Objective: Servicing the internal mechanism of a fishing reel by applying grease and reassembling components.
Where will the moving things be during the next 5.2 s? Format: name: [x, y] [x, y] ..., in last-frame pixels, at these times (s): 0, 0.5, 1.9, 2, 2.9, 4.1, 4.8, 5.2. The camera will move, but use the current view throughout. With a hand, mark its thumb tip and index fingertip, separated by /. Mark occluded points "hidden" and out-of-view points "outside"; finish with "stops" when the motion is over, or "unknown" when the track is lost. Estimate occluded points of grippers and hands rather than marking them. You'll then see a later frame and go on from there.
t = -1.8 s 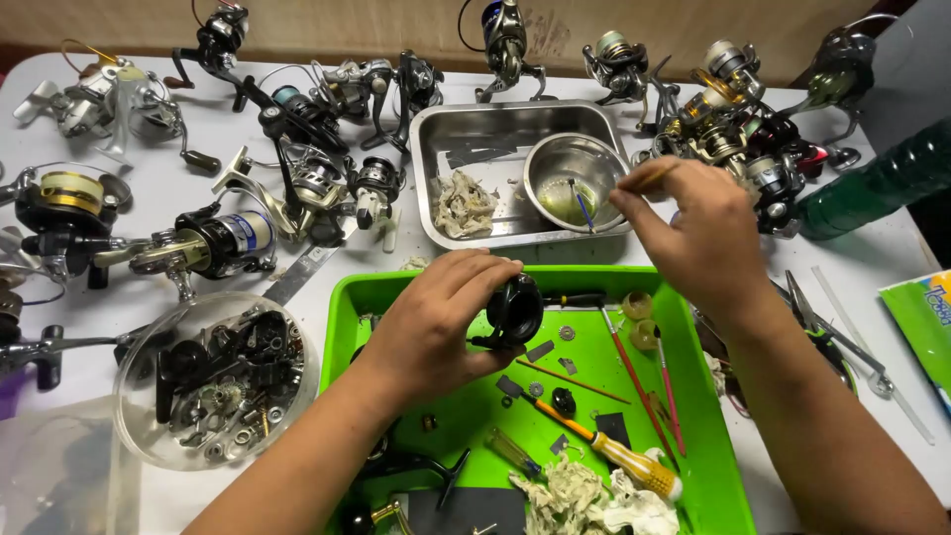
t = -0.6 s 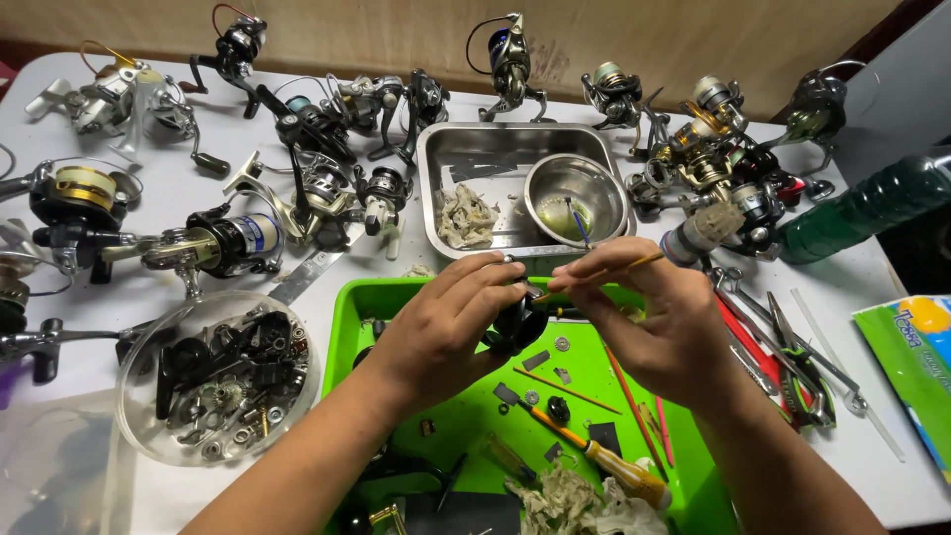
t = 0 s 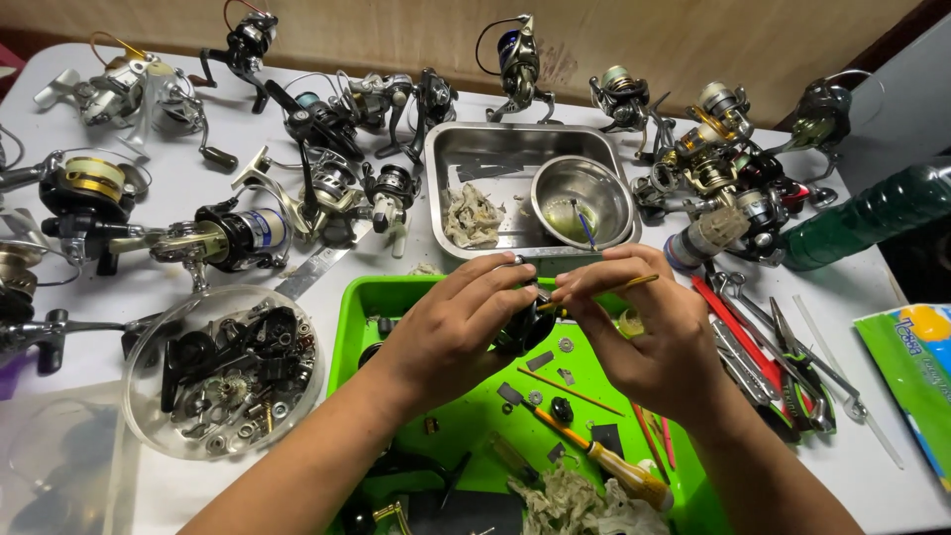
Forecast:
thin yellow-handled grease brush: [600, 293] [605, 301] [606, 306] [605, 310] [607, 317] [612, 321] [604, 316] [601, 317]
left hand: [524, 329]/[533, 296] [533, 335]/[532, 296] [533, 350]/[532, 301] [529, 350]/[534, 301] [534, 347]/[537, 306] [529, 353]/[539, 301] [544, 354]/[540, 292] [531, 335]/[538, 288]
right hand: [568, 299]/[574, 294] [576, 318]/[589, 306] [581, 320]/[590, 310] [581, 321]/[591, 314] [580, 328]/[590, 322] [582, 326]/[584, 322] [576, 321]/[580, 315] [573, 324]/[576, 316]

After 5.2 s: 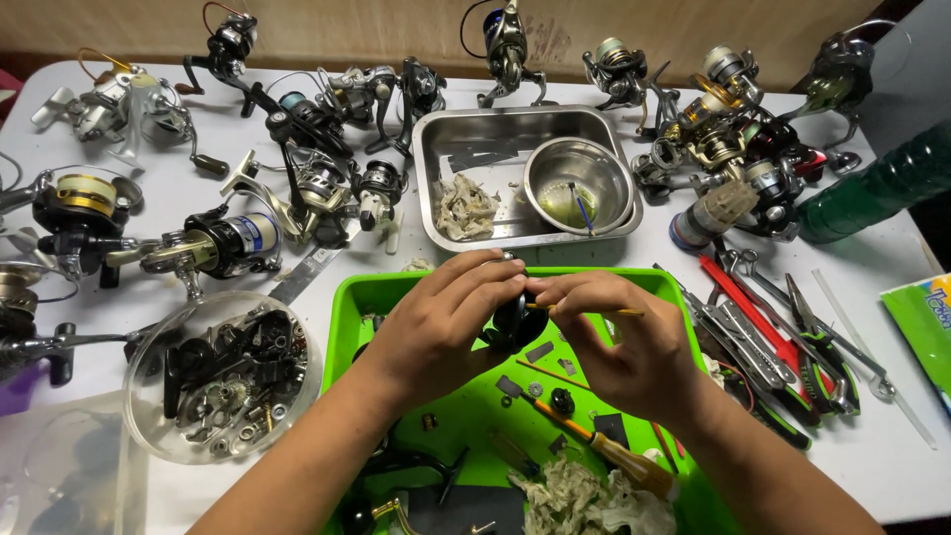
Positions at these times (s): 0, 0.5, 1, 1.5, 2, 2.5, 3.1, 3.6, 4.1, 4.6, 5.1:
black fishing reel rotor with bail wire: [514, 317] [514, 313] [511, 317] [512, 321] [520, 338] [521, 339] [522, 338] [522, 339] [502, 304] [479, 288] [465, 282]
thin yellow-handled grease brush: [585, 309] [612, 290] [614, 289] [608, 301] [597, 290] [596, 294] [594, 294] [592, 297] [605, 265] [557, 285] [606, 260]
left hand: [520, 329]/[522, 282] [528, 342]/[512, 274] [530, 361]/[507, 270] [520, 361]/[510, 274] [520, 387]/[533, 293] [520, 386]/[534, 292] [520, 384]/[531, 295] [520, 386]/[526, 296] [504, 323]/[513, 270] [475, 268]/[486, 234] [461, 271]/[473, 229]
right hand: [558, 317]/[559, 309] [586, 302]/[592, 290] [583, 297]/[596, 287] [580, 305]/[593, 295] [567, 303]/[584, 291] [564, 305]/[585, 293] [563, 307]/[584, 296] [558, 309]/[581, 297] [581, 271]/[598, 265] [534, 296]/[547, 286] [578, 264]/[587, 259]

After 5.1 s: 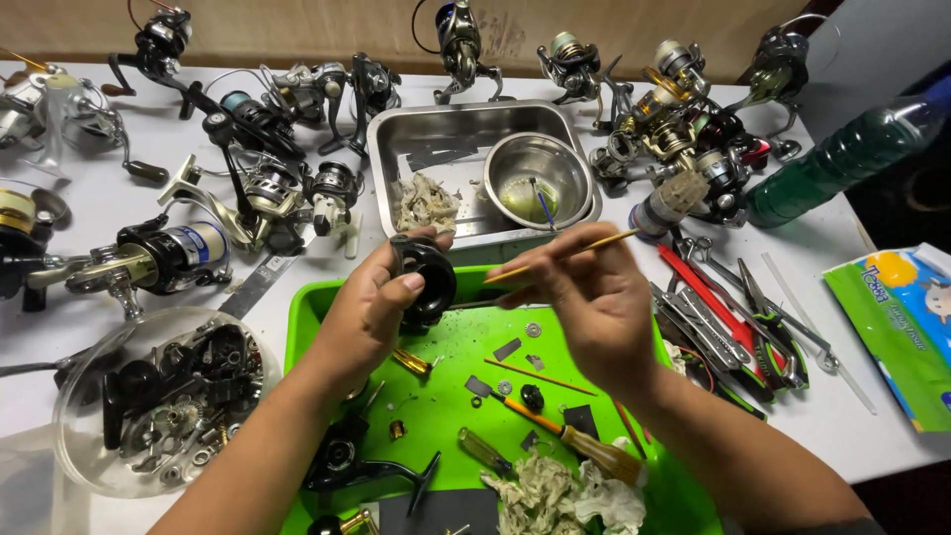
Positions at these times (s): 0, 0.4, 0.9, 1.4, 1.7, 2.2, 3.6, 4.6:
black fishing reel rotor with bail wire: [425, 284] [433, 279] [446, 284] [451, 292] [453, 304] [457, 315] [460, 324] [454, 324]
thin yellow-handled grease brush: [562, 256] [609, 152] [565, 170] [613, 139] [586, 249] [533, 293] [540, 312] [544, 305]
left hand: [419, 273]/[432, 229] [429, 283]/[439, 234] [438, 301]/[443, 246] [440, 306]/[451, 254] [443, 303]/[458, 273] [453, 310]/[462, 288] [452, 309]/[472, 285] [442, 300]/[474, 289]
right hand: [535, 261]/[544, 255] [580, 168]/[589, 164] [556, 184]/[561, 179] [588, 159]/[591, 150] [549, 268]/[569, 253] [506, 302]/[517, 294] [510, 306]/[520, 308] [506, 304]/[520, 302]

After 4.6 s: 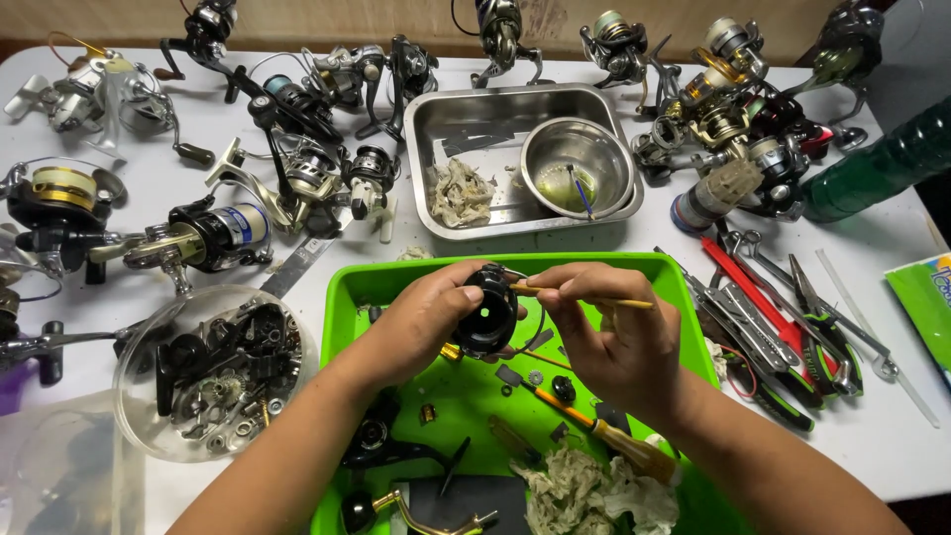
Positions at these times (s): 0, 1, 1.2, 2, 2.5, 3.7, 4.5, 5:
black fishing reel rotor with bail wire: [487, 312] [488, 306] [487, 305] [491, 307] [489, 318] [495, 319] [500, 332] [499, 332]
thin yellow-handled grease brush: [584, 296] [580, 311] [574, 321] [577, 306] [648, 136] [601, 287] [573, 327] [568, 328]
left hand: [477, 287]/[508, 278] [480, 289]/[498, 272] [480, 291]/[497, 278] [484, 305]/[501, 270] [484, 310]/[508, 269] [513, 354]/[507, 289] [513, 353]/[511, 298] [511, 345]/[512, 298]
right hand: [544, 293]/[559, 292] [540, 314]/[556, 320] [535, 320]/[551, 326] [538, 308]/[553, 312] [626, 159]/[630, 153] [568, 302]/[578, 285] [543, 330]/[555, 324] [536, 327]/[544, 325]

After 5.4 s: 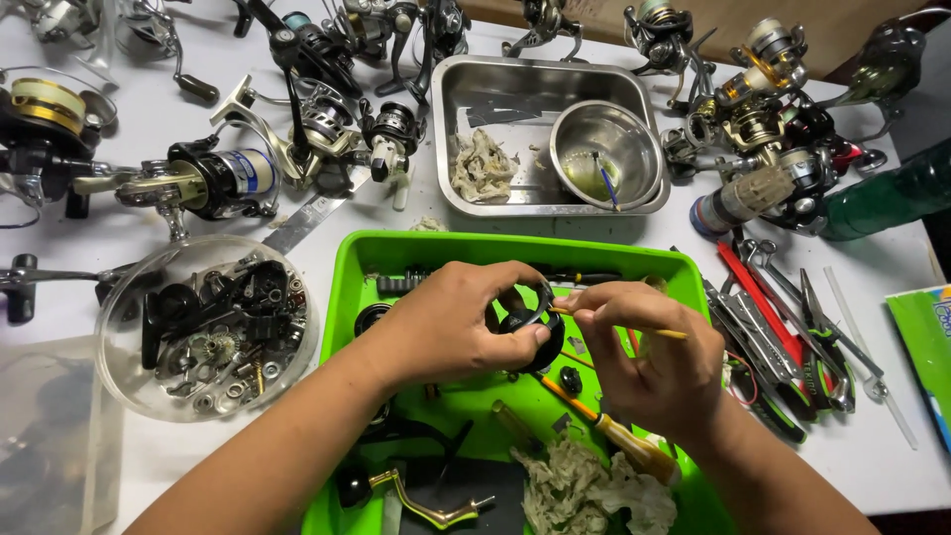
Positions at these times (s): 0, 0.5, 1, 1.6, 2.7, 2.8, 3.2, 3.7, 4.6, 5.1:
black fishing reel rotor with bail wire: [529, 327] [534, 335] [537, 334] [525, 303] [521, 293] [521, 294] [522, 293] [521, 293] [525, 296] [536, 305]
thin yellow-handled grease brush: [618, 322] [615, 319] [622, 321] [606, 321] [619, 305] [627, 303] [625, 298] [626, 296] [633, 303] [672, 299]
left hand: [541, 336]/[542, 291] [531, 346]/[553, 292] [533, 335]/[555, 286] [533, 337]/[531, 257] [531, 331]/[531, 244] [537, 332]/[532, 245] [534, 330]/[530, 246] [536, 329]/[531, 248] [533, 328]/[536, 246] [527, 334]/[558, 259]
right hand: [581, 315]/[606, 315] [569, 305]/[585, 315] [574, 310]/[595, 320] [561, 304]/[573, 319] [588, 305]/[604, 311] [591, 299]/[608, 303] [588, 297]/[604, 294] [586, 295]/[602, 293] [590, 302]/[612, 301] [638, 306]/[667, 297]

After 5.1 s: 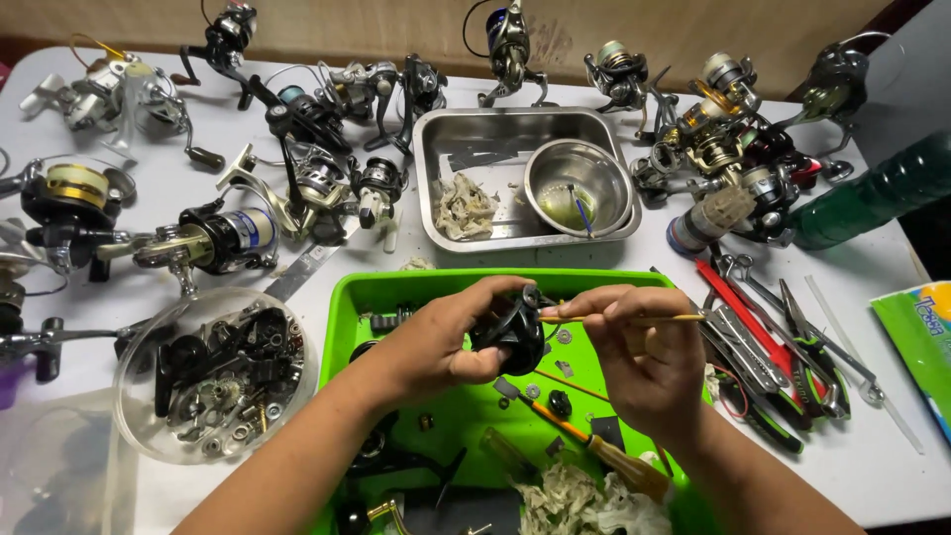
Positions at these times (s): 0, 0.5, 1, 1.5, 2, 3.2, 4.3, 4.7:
black fishing reel rotor with bail wire: [510, 333] [501, 333] [496, 338] [495, 341] [497, 335] [496, 349] stops
thin yellow-handled grease brush: [621, 318] [609, 331] [595, 344] [597, 345] [586, 361] [588, 343] stops
left hand: [502, 360]/[528, 289] [516, 369]/[534, 294] [524, 379]/[536, 304] [523, 382]/[536, 307] [517, 376]/[532, 303] [517, 378]/[528, 311] [513, 365]/[536, 336] [513, 369]/[537, 339]
right hand: [593, 326]/[615, 316] [582, 334]/[594, 331] [571, 351]/[580, 343] [566, 351]/[581, 344] [558, 363]/[565, 357] [550, 341]/[563, 347] [553, 343]/[571, 335] [557, 342]/[574, 339]

